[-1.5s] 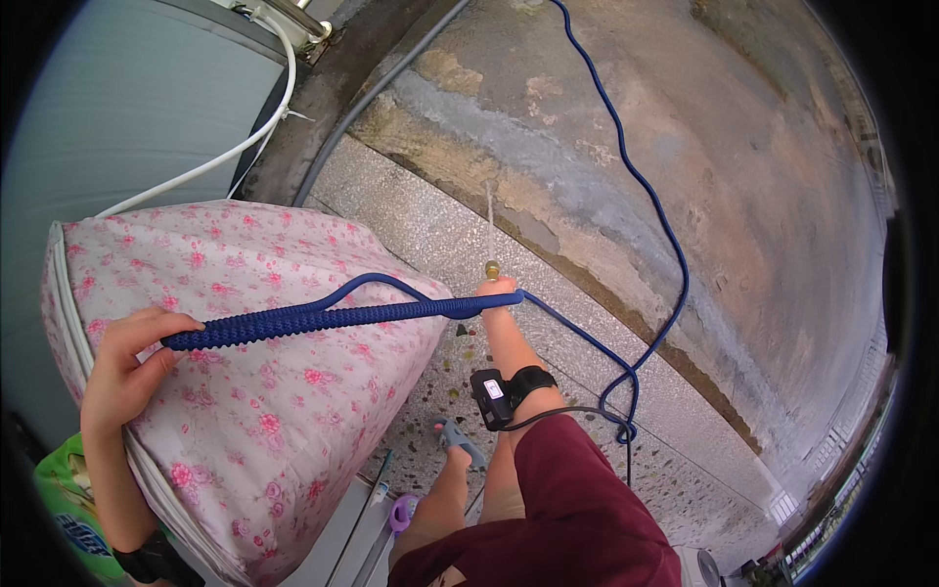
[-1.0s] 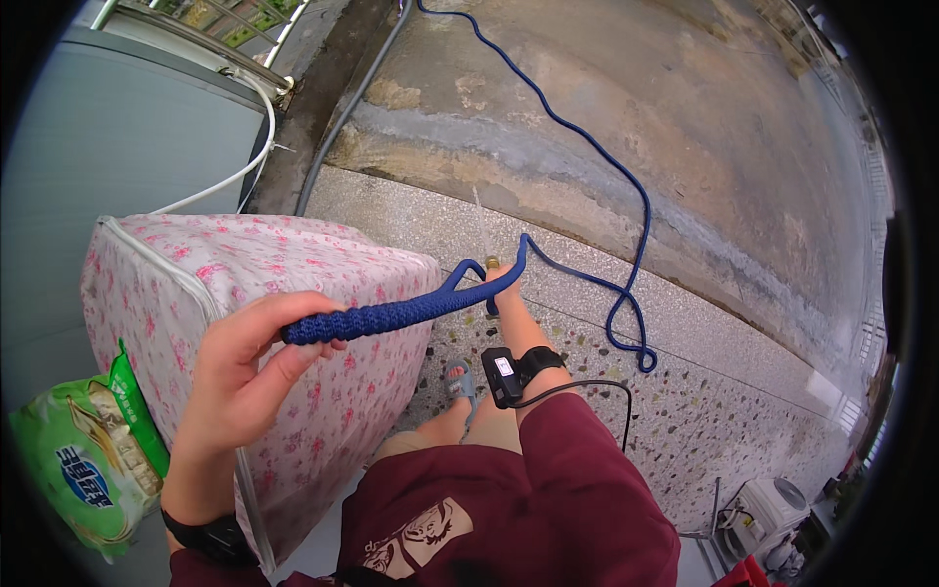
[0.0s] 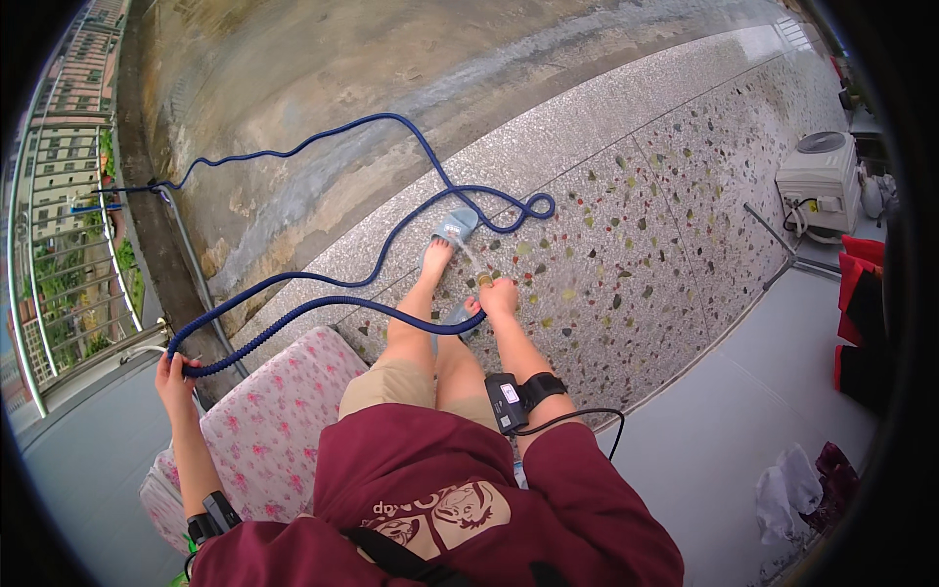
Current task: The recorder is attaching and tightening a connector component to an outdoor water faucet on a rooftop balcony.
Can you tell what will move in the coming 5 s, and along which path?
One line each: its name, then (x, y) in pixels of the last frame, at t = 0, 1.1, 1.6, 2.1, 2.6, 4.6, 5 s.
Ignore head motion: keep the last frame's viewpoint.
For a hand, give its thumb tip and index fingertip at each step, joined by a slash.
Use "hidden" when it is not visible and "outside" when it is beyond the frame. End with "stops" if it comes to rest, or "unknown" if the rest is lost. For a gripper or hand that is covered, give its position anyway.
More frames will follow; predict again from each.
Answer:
blue garden hose with brass fittings: (374, 274) (485, 278) (459, 305) (513, 427) (539, 402) (242, 226) (279, 237)
left hand: (175, 349)/(177, 346) (312, 302)/(305, 297) (317, 294)/(312, 286) (462, 430)/(454, 433) (490, 381)/(492, 389) (198, 194)/(200, 192) (215, 191)/(217, 188)
right hand: (484, 281)/(487, 287) (539, 364)/(535, 373) (470, 417)/(467, 417) (577, 492)/(576, 491) (586, 451)/(584, 450) (306, 361)/(294, 364) (314, 333)/(306, 341)

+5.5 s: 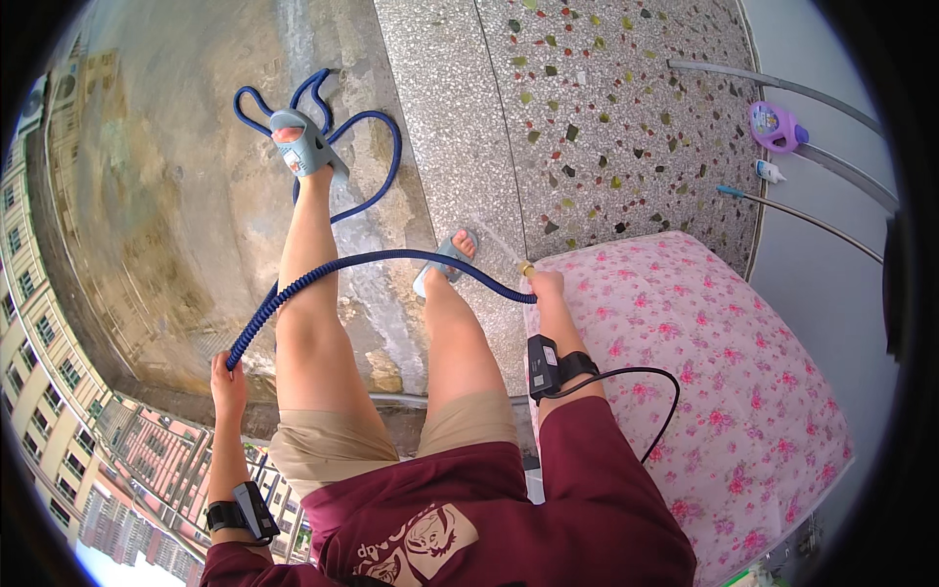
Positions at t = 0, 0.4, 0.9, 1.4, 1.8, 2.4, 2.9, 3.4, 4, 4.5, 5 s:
blue garden hose with brass fittings: (315, 273) (246, 244) (281, 287) outside hidden hidden hidden hidden hidden hidden hidden
left hand: (233, 364)/(228, 358) (195, 497)/(188, 499) (194, 443)/(193, 427) unknown
right hand: (524, 266)/(527, 272) (502, 233)/(499, 236) (602, 194)/(598, 197) (734, 52)/(730, 60) (778, 28)/(776, 33) (829, 117)/(826, 121) (836, 126)/(834, 128) (830, 97)/(828, 98) (823, 93)/(820, 95) unknown

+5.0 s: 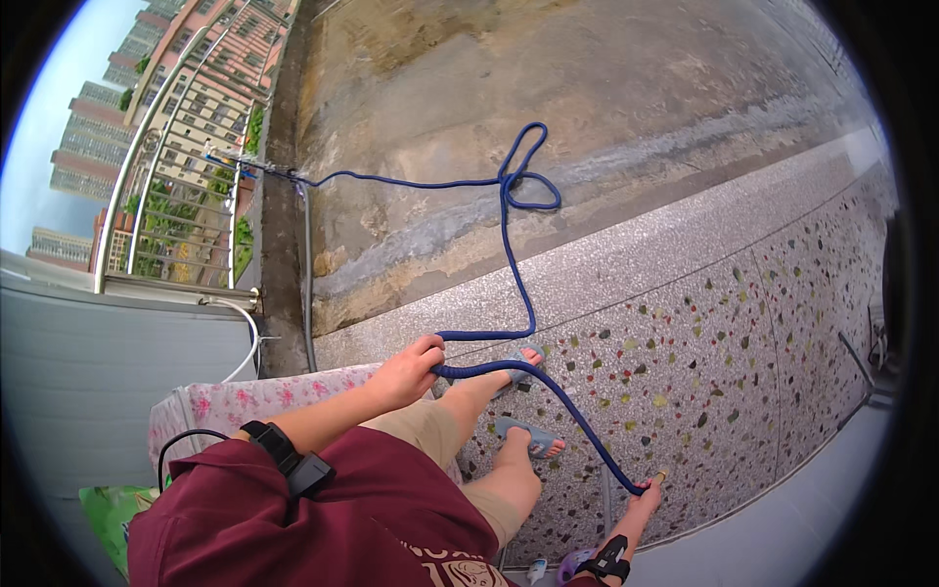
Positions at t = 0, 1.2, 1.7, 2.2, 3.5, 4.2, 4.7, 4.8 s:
blue garden hose with brass fittings: (528, 316) (212, 118) (207, 118) (208, 112) (278, 71) (489, 186) stops
left hand: (432, 369)/(435, 359) (122, 195)/(124, 195) (119, 167)/(118, 168) (146, 134)/(147, 134) (189, 117)/(196, 111) (214, 90)/(225, 84) outside unknown
right hand: (656, 470)/(652, 471) (211, 103)/(217, 103) (200, 123)/(206, 119) (207, 105)/(207, 106) (251, 101)/(256, 100) (287, 178)/(303, 183) (789, 50)/(796, 64) (845, 109)/(846, 126)

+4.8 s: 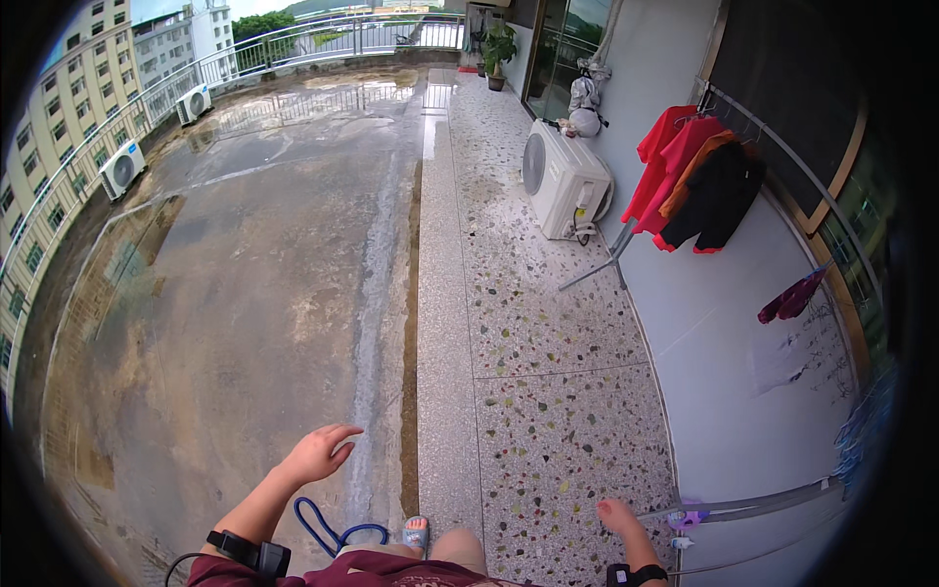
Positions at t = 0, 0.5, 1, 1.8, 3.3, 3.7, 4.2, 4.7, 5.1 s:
left hand: (347, 447)/(354, 432) (438, 176)/(436, 181) (428, 93)/(425, 96) (460, 44)/(458, 47) (447, 19)/(446, 21) (439, 17)/(438, 18) (443, 8)/(443, 9) stops
right hand: (597, 510)/(597, 505) (547, 199)/(549, 202) (495, 96)/(498, 98) (488, 45)/(490, 48) (470, 23)/(470, 24) (451, 11)/(451, 12) (447, 7)/(446, 7) (449, 6)/(449, 6) (455, 3)/(456, 4)

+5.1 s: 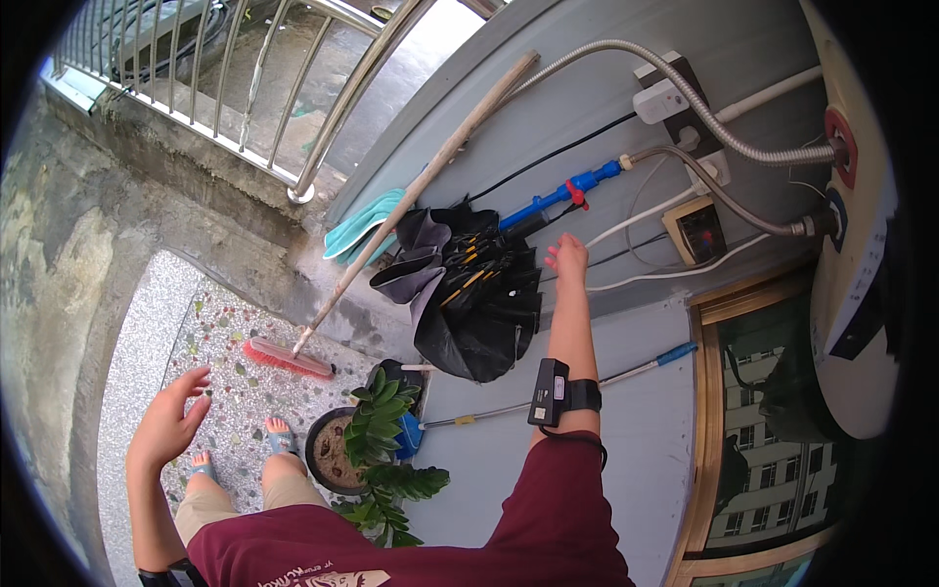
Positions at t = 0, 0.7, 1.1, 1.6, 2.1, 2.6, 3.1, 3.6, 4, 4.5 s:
black folding umbrella: (467, 286) (451, 306) hidden hidden hidden hidden hidden hidden hidden hidden
left hand: (196, 398)/(195, 372) (309, 398)/(318, 405) unknown
right hand: (560, 228)/(558, 229) (503, 239)/(493, 264) unknown

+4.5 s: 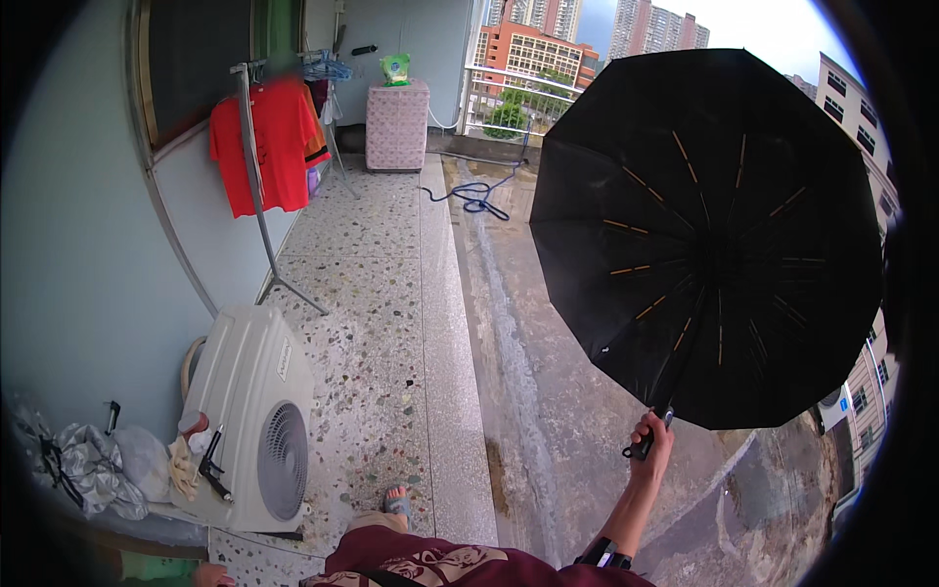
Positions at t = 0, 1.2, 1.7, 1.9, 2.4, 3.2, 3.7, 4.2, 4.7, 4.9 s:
blue garden hose with brass fittings: (474, 197) (474, 197) (474, 197) (474, 197) (474, 197) (474, 197) (474, 197) (509, 84) stops
black folding umbrella: (707, 249) (526, 33) (525, 47) (516, 48) (504, 48) (510, 65) (508, 68) stops
left hand: (213, 535)/(213, 538) (494, 52)/(501, 58) (481, 80)/(482, 83) (478, 81)/(478, 84) (512, 75)/(514, 78) (509, 68)/(510, 70) (509, 71)/(507, 72) (508, 77)/(506, 77) stops
right hand: (653, 405)/(653, 399) (494, 61)/(494, 64) (502, 67)/(503, 67) (501, 67)/(503, 67) (510, 69)/(511, 69) (508, 66)/(508, 65) (510, 75)/(510, 74) (509, 82)/(512, 82) stops

